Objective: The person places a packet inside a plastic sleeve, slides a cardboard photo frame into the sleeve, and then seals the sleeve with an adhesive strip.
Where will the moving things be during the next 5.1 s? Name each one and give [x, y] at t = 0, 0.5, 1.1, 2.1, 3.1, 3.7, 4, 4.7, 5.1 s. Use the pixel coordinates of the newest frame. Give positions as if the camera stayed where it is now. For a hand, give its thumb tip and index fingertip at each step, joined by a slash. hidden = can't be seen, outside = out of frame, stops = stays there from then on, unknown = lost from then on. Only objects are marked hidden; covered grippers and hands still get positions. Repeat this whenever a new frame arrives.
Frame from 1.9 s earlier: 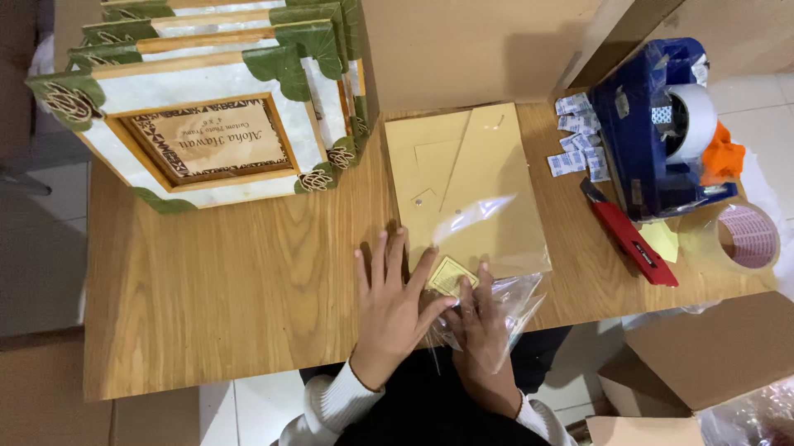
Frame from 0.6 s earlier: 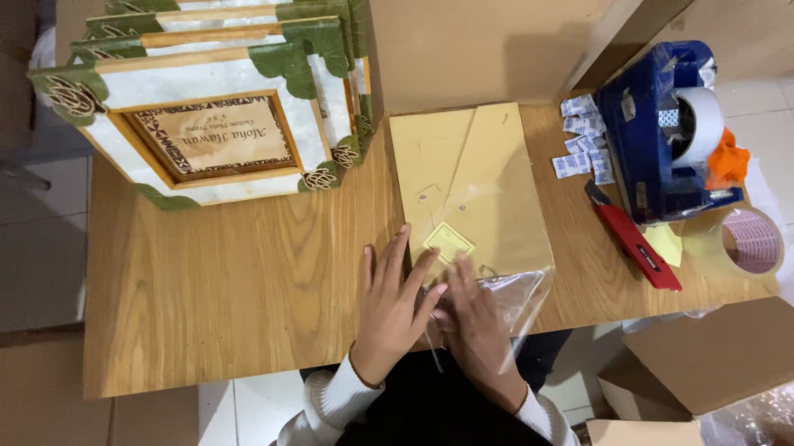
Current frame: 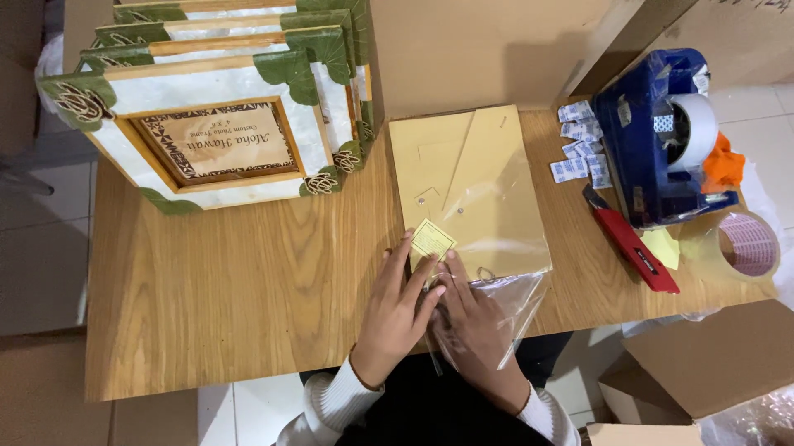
blue and white silica gel packet: [568, 170] [568, 170] [568, 170] [568, 170] [594, 315] [483, 350] [459, 293] [462, 269] [463, 264]
left hand: [441, 288]/[436, 256] [440, 288]/[437, 252] [440, 286]/[435, 253] [441, 291]/[428, 244] [475, 384]/[469, 352] [476, 354]/[471, 352] [482, 364]/[473, 361] [484, 335]/[486, 329] [483, 339]/[488, 330]
right hand: [434, 306]/[442, 267] [434, 305]/[438, 260] [435, 300]/[438, 254] [581, 362]/[544, 348] [597, 314]/[606, 318] [487, 382]/[487, 362] [471, 306]/[474, 297] [490, 303]/[493, 298] [467, 314]/[468, 284]

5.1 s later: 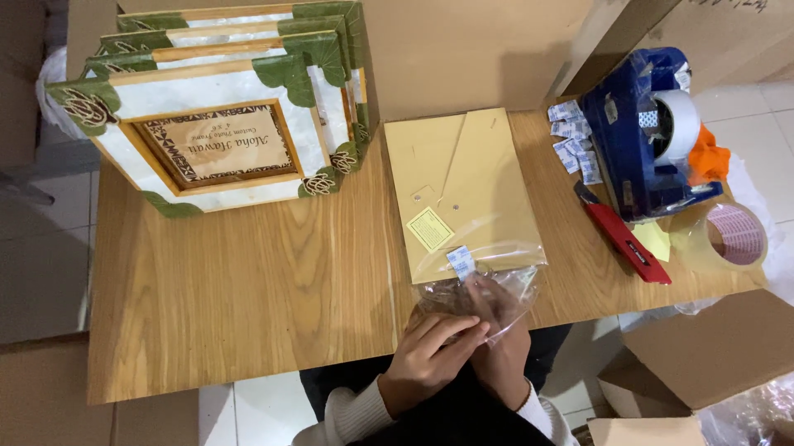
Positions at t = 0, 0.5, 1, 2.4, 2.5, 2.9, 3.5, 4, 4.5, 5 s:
blue and white silica gel packet: [462, 263] [474, 235] [457, 225] stops
left hand: [483, 334]/[488, 325] [479, 338]/[479, 327] [475, 336]/[480, 330] [422, 317]/[436, 289] [420, 315]/[433, 291] [415, 316]/[441, 286] [430, 300]/[439, 283] [428, 275]/[431, 273] [436, 284]/[448, 282] [444, 287]/[442, 273]
right hand: [467, 313]/[467, 283] [473, 285]/[461, 250] [468, 284]/[451, 249] [495, 333]/[542, 312] [511, 337]/[529, 318] [537, 345]/[539, 323] [512, 283]/[507, 265] [515, 278]/[538, 263] [446, 325]/[450, 302] [478, 322]/[471, 297]

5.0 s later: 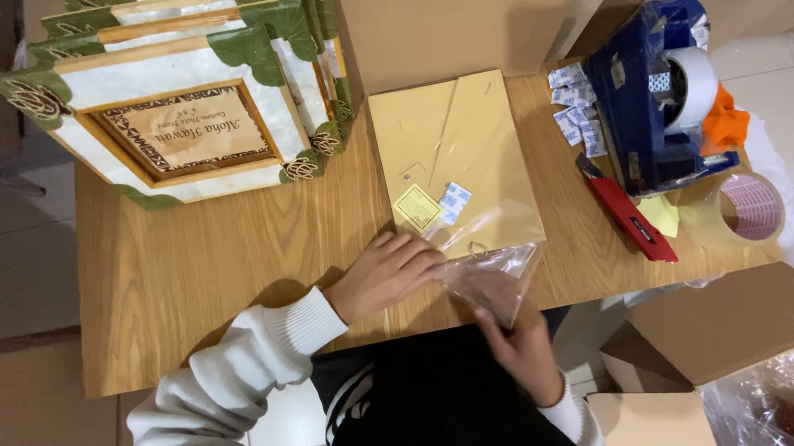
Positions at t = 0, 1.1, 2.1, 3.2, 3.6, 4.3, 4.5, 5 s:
yellow label card: [417, 207] [417, 207] [417, 207] [417, 207] [417, 207] [390, 218] stops
blue and white silica gel packet: [453, 202] [453, 202] [453, 202] [453, 202] [453, 202] [427, 222] stops
tan cardboard-backed photo frame: [454, 165] [454, 165] [454, 165] [454, 165] [454, 165] [437, 190] stops
clear plastic sleeve: [463, 201] [463, 202] [466, 205] [464, 203] [464, 204] [435, 223] stops
left hand: [443, 272]/[441, 257] [446, 261]/[429, 259] [446, 279]/[449, 283] [439, 291]/[465, 292] [453, 301]/[474, 297] [400, 327]/[421, 325] [404, 332]/[415, 327] [427, 343]/[422, 324]
right hand: [478, 309]/[471, 283] [488, 333]/[480, 319] [479, 338]/[516, 326] [518, 333]/[510, 319] [501, 335]/[537, 306] [480, 322]/[475, 308] [457, 336]/[445, 323] [437, 340]/[432, 323]

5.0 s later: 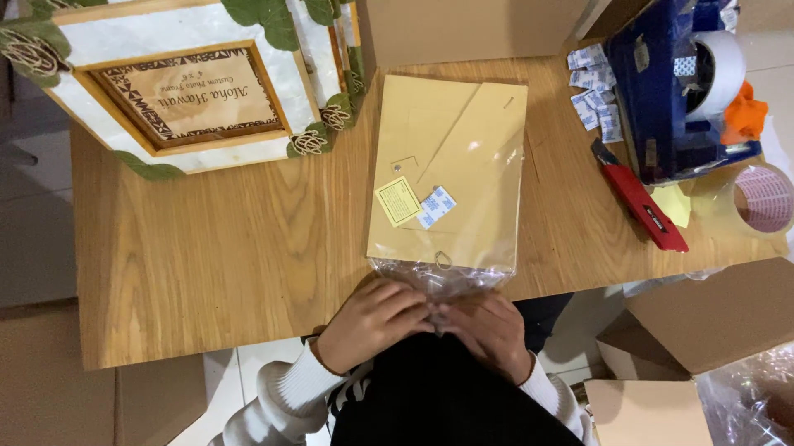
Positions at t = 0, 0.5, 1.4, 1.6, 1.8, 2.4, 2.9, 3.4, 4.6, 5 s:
yellow label card: [398, 202] [399, 200] [401, 210] [398, 211] [396, 220] [393, 216] [389, 206] [389, 202] hidden [387, 205]
blue and white silica gel packet: [435, 207] [435, 206] [439, 214] [437, 215] [433, 225] [433, 223] [430, 214] stops
clear plastic sleeve: [445, 203] [446, 199] [449, 200] [447, 199] [445, 199] [447, 192] [442, 184] stops
left hand: [433, 328]/[428, 309] [430, 309]/[433, 287] [436, 320]/[431, 299] [435, 305]/[434, 289] [431, 282]/[436, 272] [433, 257]/[429, 261] [434, 252]/[429, 237] [430, 241]/[425, 218] [427, 238]/[421, 215] [436, 265]/[432, 242]
right hand: [444, 325]/[440, 308] [451, 299]/[451, 284] [462, 319]/[452, 295] [462, 308]/[455, 291] [466, 283]/[457, 282] [456, 254]/[455, 254] [446, 244]/[461, 242] [437, 235]/[456, 235] [497, 273]/[496, 249] [499, 273]/[509, 261]

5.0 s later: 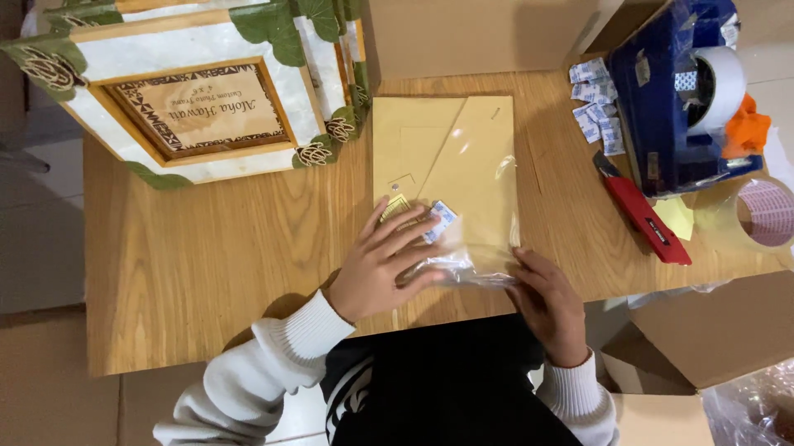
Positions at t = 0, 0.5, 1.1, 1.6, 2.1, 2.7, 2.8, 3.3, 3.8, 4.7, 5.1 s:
clear plastic sleeve: [445, 193] [449, 202] [448, 202] [447, 200] [449, 199] [445, 196] [446, 197] [445, 197] [444, 192] [444, 179] [445, 177]
left hand: [444, 275]/[440, 252] [442, 295]/[451, 294] [435, 289]/[445, 280] [440, 293]/[443, 265] [442, 300]/[441, 272] [435, 274]/[447, 270] [442, 281]/[454, 269] [445, 285]/[439, 276] [438, 266]/[445, 253] [429, 232]/[430, 228] [433, 229]/[432, 213]
right hand: [507, 284]/[517, 271] [513, 287]/[520, 288] [517, 285]/[516, 288] [462, 301]/[476, 277] [471, 284]/[489, 275] [464, 280]/[469, 255] [467, 280]/[471, 260] [466, 268]/[470, 273] [460, 267]/[456, 255] [451, 235]/[472, 233] [454, 230]/[472, 225]

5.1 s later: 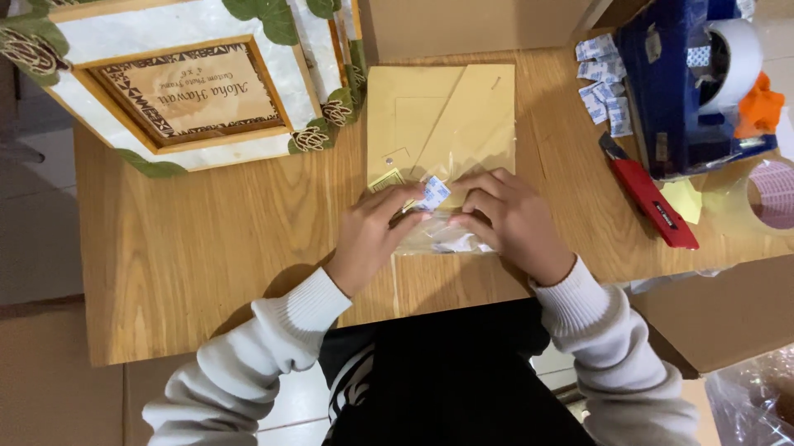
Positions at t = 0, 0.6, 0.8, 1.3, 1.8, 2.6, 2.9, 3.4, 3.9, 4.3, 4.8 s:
strip of clear tape: hidden hidden hidden hidden [750, 120] [755, 154] [758, 158] [768, 143] [747, 147] [748, 147] [726, 173]
left hand: [428, 217]/[428, 201] [462, 263]/[443, 222] [466, 260]/[446, 220] [460, 254]/[454, 219] stops
right hand: [450, 218]/[468, 212] [449, 221]/[462, 198] [453, 243]/[448, 226] outside/[782, 117] [763, 114]/[743, 121] [763, 177]/[754, 183] [769, 177]/[764, 182] [785, 150]/[752, 194] [758, 154]/[734, 193] [753, 152]/[729, 190] [742, 170]/[718, 209]

